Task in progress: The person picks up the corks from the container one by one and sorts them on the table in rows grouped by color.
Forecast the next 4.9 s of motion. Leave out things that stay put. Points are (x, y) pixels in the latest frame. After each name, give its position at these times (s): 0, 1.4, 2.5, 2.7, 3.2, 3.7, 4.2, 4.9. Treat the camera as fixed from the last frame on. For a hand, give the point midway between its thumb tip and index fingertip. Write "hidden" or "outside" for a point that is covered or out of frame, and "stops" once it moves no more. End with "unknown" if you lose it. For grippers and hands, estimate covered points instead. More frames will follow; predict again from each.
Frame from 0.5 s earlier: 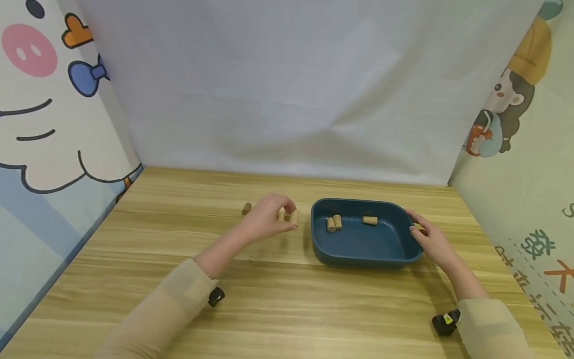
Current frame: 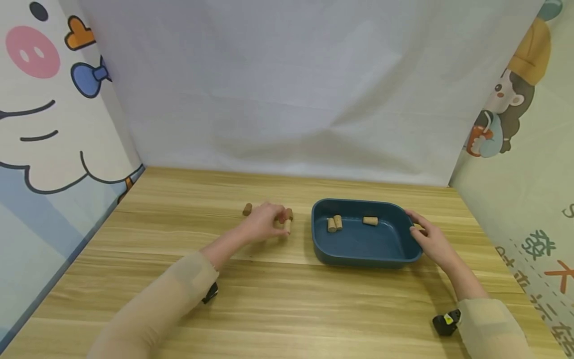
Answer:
light tan cork: (332, 225) (332, 225) (332, 225) (332, 225) (332, 225) (332, 226) (334, 222) (319, 207)
left hand: (284, 226) (286, 228) (324, 216) (326, 216) (328, 220) (329, 223) (328, 219) (316, 205)

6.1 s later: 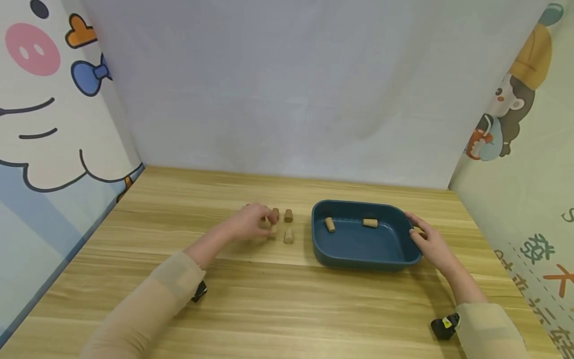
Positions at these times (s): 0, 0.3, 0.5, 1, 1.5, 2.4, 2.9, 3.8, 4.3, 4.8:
left hand: (272, 225) (272, 229) (272, 229) (275, 224) (291, 213) (329, 219) (333, 222) (331, 225) (329, 227) (335, 225)

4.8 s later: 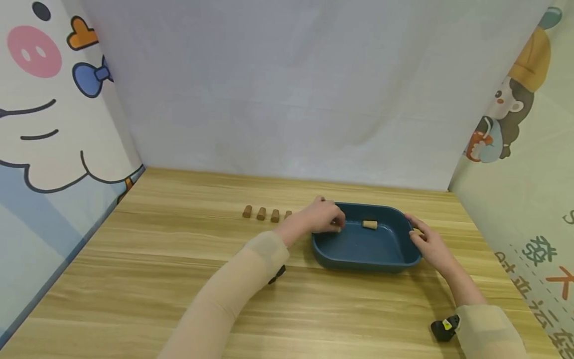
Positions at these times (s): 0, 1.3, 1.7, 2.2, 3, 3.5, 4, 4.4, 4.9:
light tan cork: hidden (299, 197) (278, 202) (260, 221) (258, 233) stops
left hand: (335, 226) (300, 198) (279, 202) (262, 221) (261, 229) (261, 222) (289, 210) (324, 213) (352, 221)

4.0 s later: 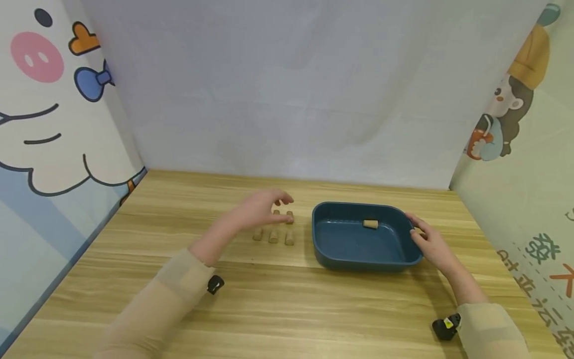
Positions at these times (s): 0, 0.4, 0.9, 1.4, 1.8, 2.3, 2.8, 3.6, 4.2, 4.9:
light tan cork: (370, 223) (370, 223) (370, 223) (370, 223) (371, 224) (372, 227) (370, 230) (363, 238) (349, 227) (300, 211)
left hand: (290, 210) (324, 213) (352, 221) (362, 227) (364, 229) (363, 232) (364, 230) (358, 237) (344, 228) (297, 213)

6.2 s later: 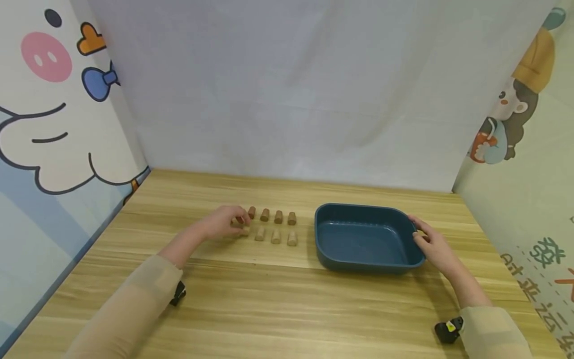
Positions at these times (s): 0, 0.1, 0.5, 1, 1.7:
right hand: (400, 220) (400, 220) (400, 221) (400, 221) (417, 210)

